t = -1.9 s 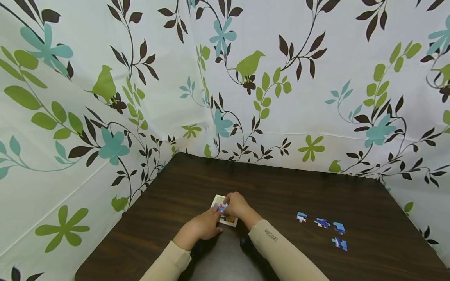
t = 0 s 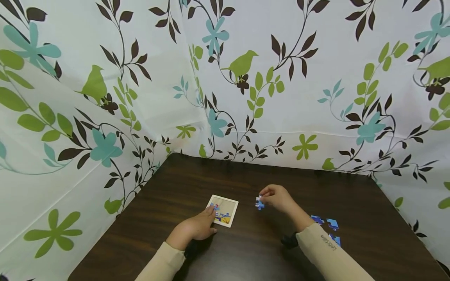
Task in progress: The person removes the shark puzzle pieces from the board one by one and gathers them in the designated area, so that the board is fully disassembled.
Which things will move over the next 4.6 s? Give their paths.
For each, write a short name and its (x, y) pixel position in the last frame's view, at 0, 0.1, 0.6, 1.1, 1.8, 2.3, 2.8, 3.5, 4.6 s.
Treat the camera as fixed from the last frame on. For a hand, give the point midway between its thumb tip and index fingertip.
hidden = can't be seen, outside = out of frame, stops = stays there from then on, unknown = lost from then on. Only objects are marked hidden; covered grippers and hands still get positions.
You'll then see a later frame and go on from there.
light blue and white puzzle piece: (259, 203) (270, 206) (310, 225) (316, 233) stops
right hand: (260, 201) (270, 203) (310, 223) (316, 230) (318, 232) (289, 209) (241, 201) (211, 208) (210, 209)

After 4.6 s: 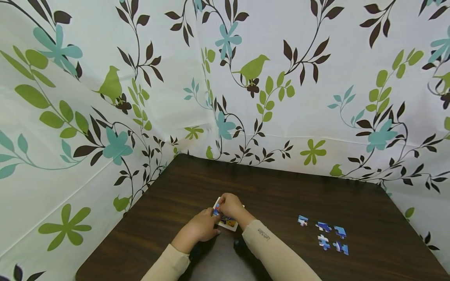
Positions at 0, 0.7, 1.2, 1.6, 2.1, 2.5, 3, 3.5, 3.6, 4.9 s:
blue and red puzzle piece: (217, 211) (217, 211) (217, 209) (218, 210) (224, 200) (265, 203) (300, 226) (303, 234) stops
right hand: (217, 210) (216, 212) (217, 211) (216, 211) (223, 202) (264, 203) (301, 230) (304, 237) (304, 237) (283, 219)

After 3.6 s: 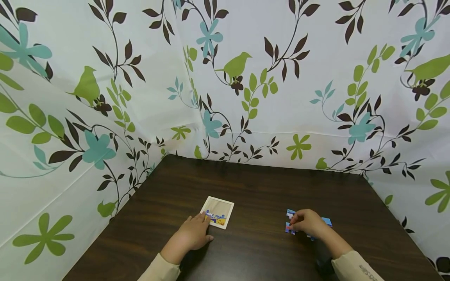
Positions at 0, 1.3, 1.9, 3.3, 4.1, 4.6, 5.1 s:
orange-yellow and blue corner puzzle piece: (221, 221) (221, 221) (221, 221) (219, 220) (219, 218) (240, 211) (292, 218)
right hand: (291, 230) (270, 214) (227, 212) (217, 225) (219, 222) (239, 209) (292, 215)

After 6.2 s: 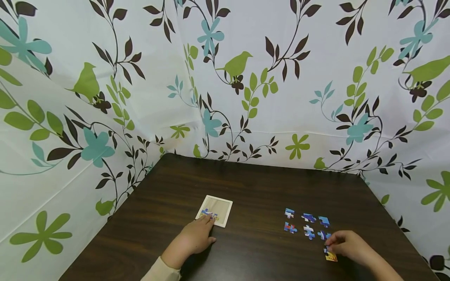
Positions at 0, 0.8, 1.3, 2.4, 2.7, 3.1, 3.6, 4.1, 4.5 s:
right hand: (329, 251) (322, 240) (272, 211) (212, 223) (210, 225) (210, 225) (210, 224) (210, 225) (214, 219)

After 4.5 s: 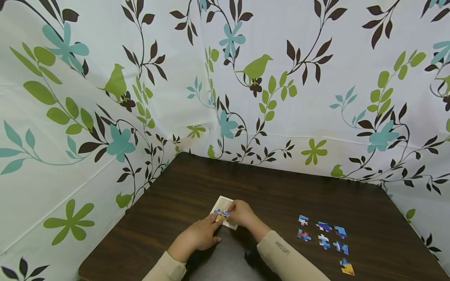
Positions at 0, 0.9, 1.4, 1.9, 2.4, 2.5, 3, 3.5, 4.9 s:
blue, white and yellow edge puzzle piece: (224, 215) (312, 243) (323, 258) stops
right hand: (227, 219) (316, 245) (327, 259) (329, 260) (329, 263) (329, 262) (323, 252) (265, 222) (214, 219)

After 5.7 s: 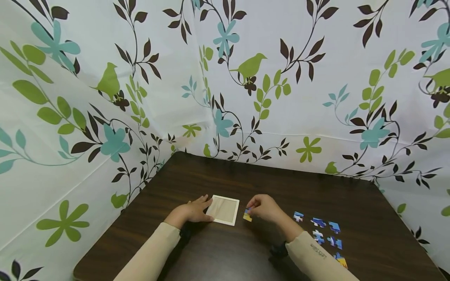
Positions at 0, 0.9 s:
blue and pale yellow corner puzzle piece: (247, 215) (298, 246)
right hand: (247, 214) (297, 243)

